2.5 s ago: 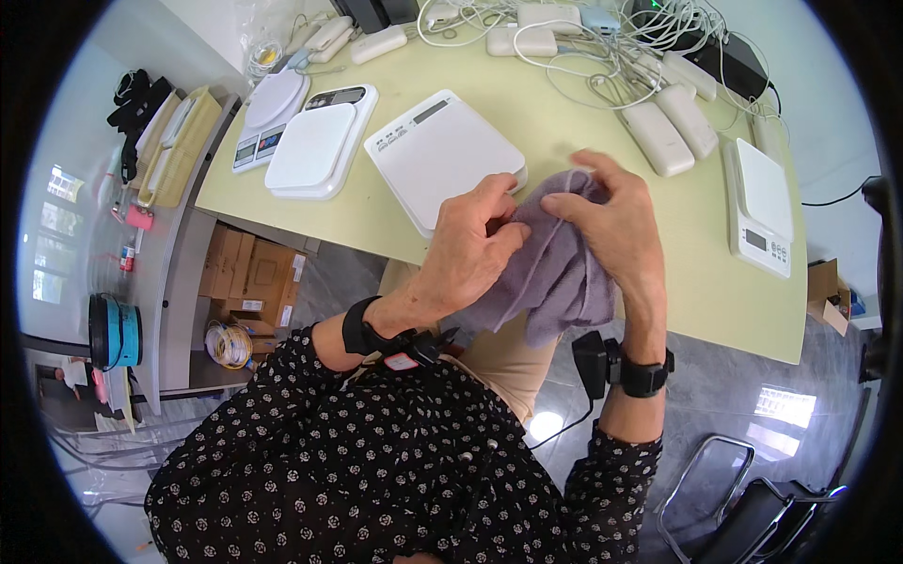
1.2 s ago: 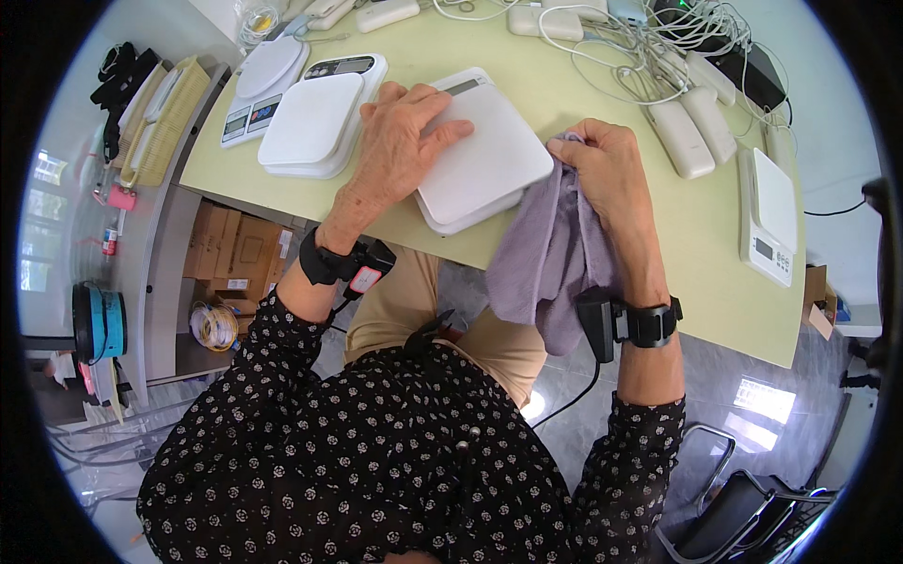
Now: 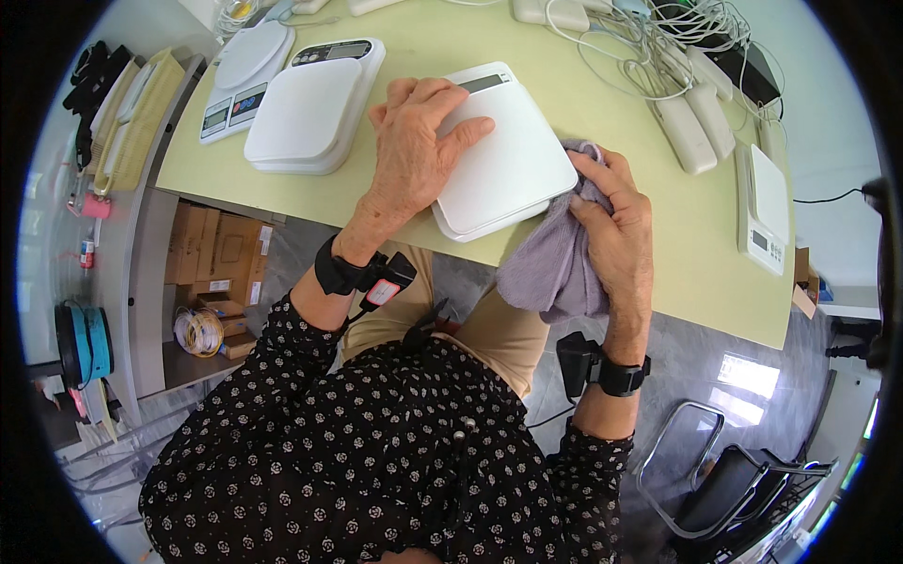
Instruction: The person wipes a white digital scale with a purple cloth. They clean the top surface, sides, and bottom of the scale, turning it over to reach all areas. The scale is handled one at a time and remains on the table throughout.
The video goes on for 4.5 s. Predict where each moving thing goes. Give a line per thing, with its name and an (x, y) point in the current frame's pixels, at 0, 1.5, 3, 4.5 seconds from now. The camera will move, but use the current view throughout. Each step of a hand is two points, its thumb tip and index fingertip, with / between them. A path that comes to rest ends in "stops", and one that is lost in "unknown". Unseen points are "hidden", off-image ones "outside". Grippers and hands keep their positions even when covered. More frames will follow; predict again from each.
purple cloth: (555, 254) (527, 252) (537, 253) (534, 261)
right hand: (572, 204)/(572, 157) (581, 188)/(586, 183) (557, 163)/(556, 151) (563, 177)/(559, 165)

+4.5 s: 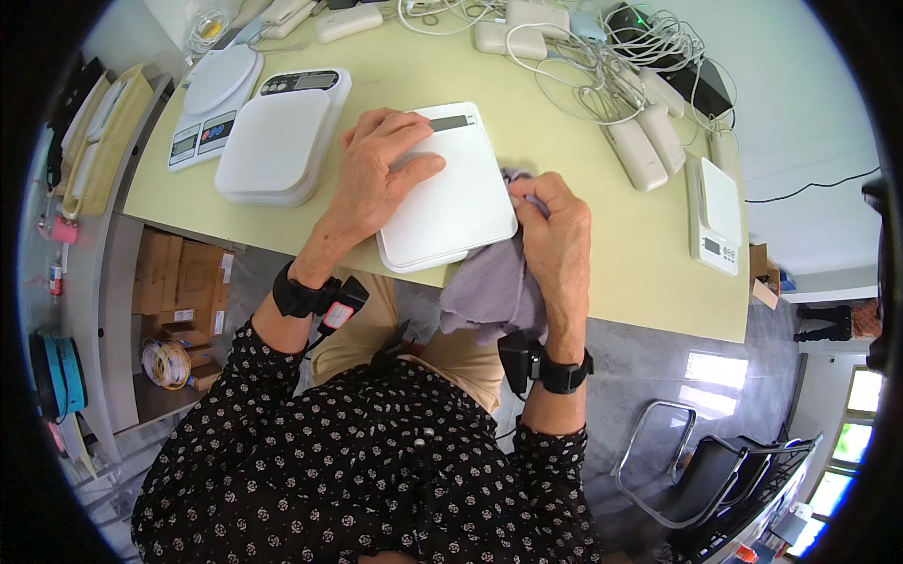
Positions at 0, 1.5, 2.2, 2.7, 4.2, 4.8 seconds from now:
right hand: (518, 202)/(515, 191) (526, 227)/(528, 220) (527, 230)/(531, 222) (517, 193)/(516, 187) (520, 227)/(524, 221) (522, 233)/(520, 227)

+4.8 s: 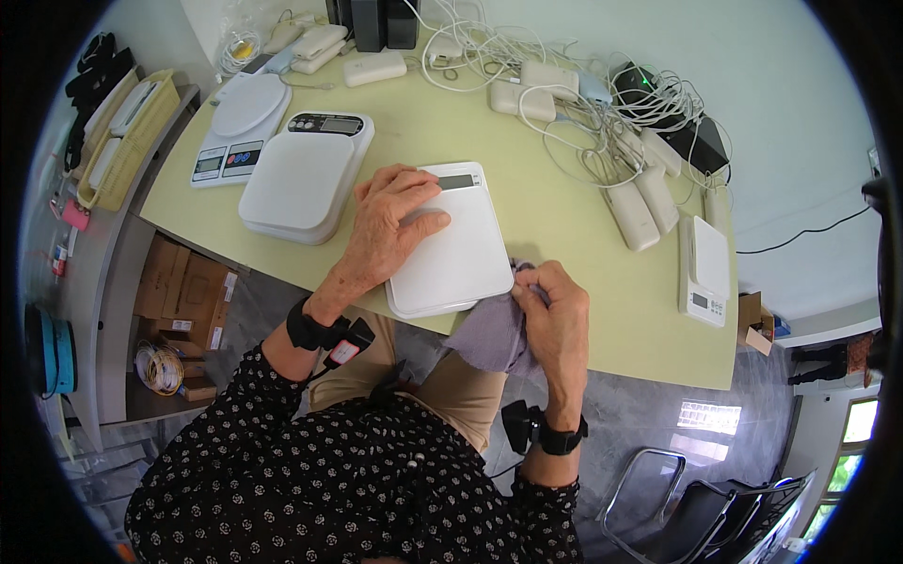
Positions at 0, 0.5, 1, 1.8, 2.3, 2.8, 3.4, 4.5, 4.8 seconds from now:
purple cloth: (495, 331) (490, 334) (488, 335) (490, 341) (488, 343) (485, 338) (484, 339) (476, 337) (471, 331)
left hand: (442, 223)/(435, 195) (442, 229)/(436, 199) (441, 233)/(439, 202) (431, 213)/(435, 194) (431, 213)/(429, 182) (434, 218)/(432, 184) (434, 219)/(434, 186) (434, 214)/(428, 181) (443, 210)/(425, 180)
right hand: (521, 288)/(520, 282) (516, 264)/(516, 258) (512, 252)/(513, 246) (516, 289)/(519, 284) (514, 290)/(514, 284) (512, 303)/(512, 297) (512, 301)/(512, 297) (513, 267)/(516, 259) (528, 284)/(535, 273)

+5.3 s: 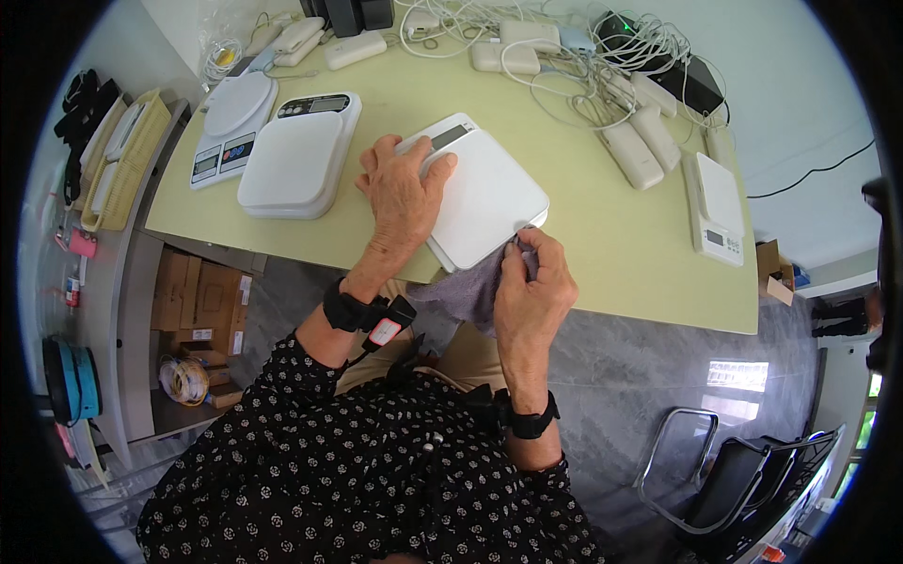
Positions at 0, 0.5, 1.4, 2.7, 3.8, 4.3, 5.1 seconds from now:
white rectangular digital scale: (471, 193) (476, 186) (470, 178) (471, 163) (469, 167) (469, 166) (471, 184)
purple cloth: (471, 290) (484, 293) (506, 267) (512, 273) (520, 265) (519, 262) (514, 271)
left hand: (452, 163)/(425, 147) (452, 162)/(425, 145) (422, 230)/(415, 155) (435, 213)/(429, 157) (433, 217)/(427, 158) (434, 213)/(426, 156) (418, 257)/(414, 190)
right hand: (517, 245)/(525, 233) (543, 220)/(548, 210) (554, 180)/(558, 174) (551, 175)/(550, 170) (551, 166)/(551, 164) (547, 175)/(548, 173) (561, 223)/(566, 212)

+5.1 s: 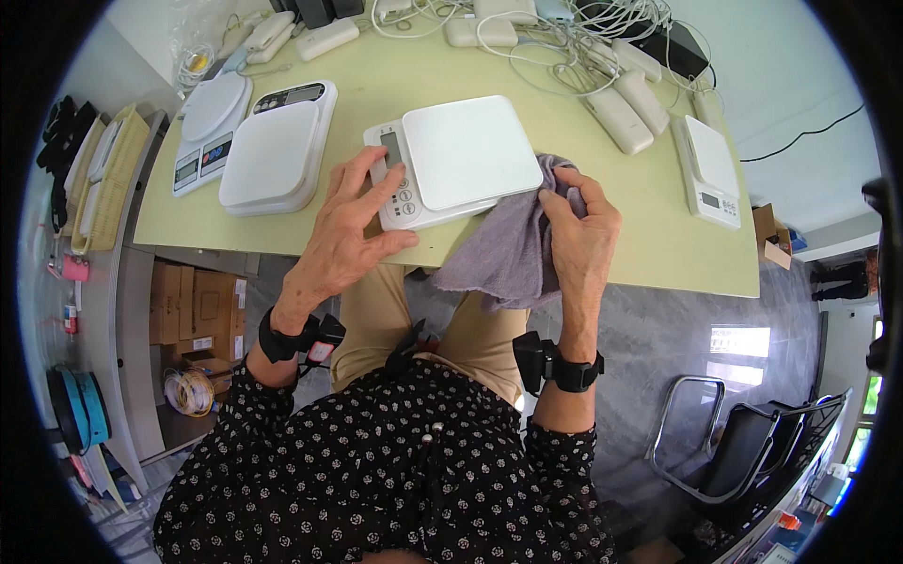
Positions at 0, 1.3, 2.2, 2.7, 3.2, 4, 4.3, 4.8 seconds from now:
white rectangular digital scale: (454, 161) (471, 153) stops
purple cloth: (506, 247) (495, 244) (505, 248) (485, 252) (515, 249) (491, 248) (516, 249) (507, 244)
left hand: (406, 240)/(397, 172) (461, 236)/(442, 177) stops
right hand: (551, 194)/(555, 182) (527, 195)/(528, 192) (545, 173)/(546, 172) (513, 200)/(516, 196) (554, 163)/(555, 163) (523, 190)/(525, 189) (561, 148)/(564, 149) (544, 170)/(546, 166)

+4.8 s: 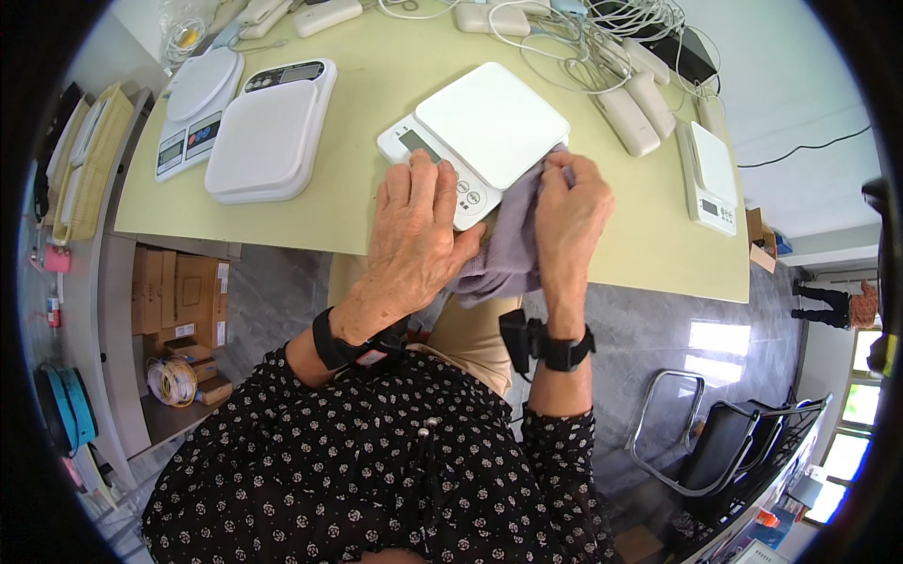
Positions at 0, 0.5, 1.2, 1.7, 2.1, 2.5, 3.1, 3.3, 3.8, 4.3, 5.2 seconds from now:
white rectangular digital scale: (474, 140) (474, 141) (476, 141) (479, 142) (487, 152) (494, 154) (482, 151) stops
purple cloth: (509, 240) (494, 243) (520, 239) (510, 254) (523, 257) (519, 261) (497, 249) (495, 251) (511, 257) (501, 248) (487, 246)
left hand: (469, 232)/(446, 168) (469, 230)/(446, 167) (425, 216)/(402, 140) (458, 225)/(427, 171) (462, 243)/(448, 202) (464, 245)/(457, 214) (464, 228)/(457, 192) (449, 135)/(417, 89) (461, 149)/(430, 100) stops
right hand: (552, 167)/(554, 163) (531, 183)/(533, 183) (569, 138)/(572, 134) (549, 179)/(549, 177) (559, 194)/(557, 187) (557, 206)/(560, 196) (511, 209)/(511, 197) (508, 211)/(511, 198) (540, 172)/(544, 162) (548, 170)/(554, 157) (525, 190)/(532, 170)

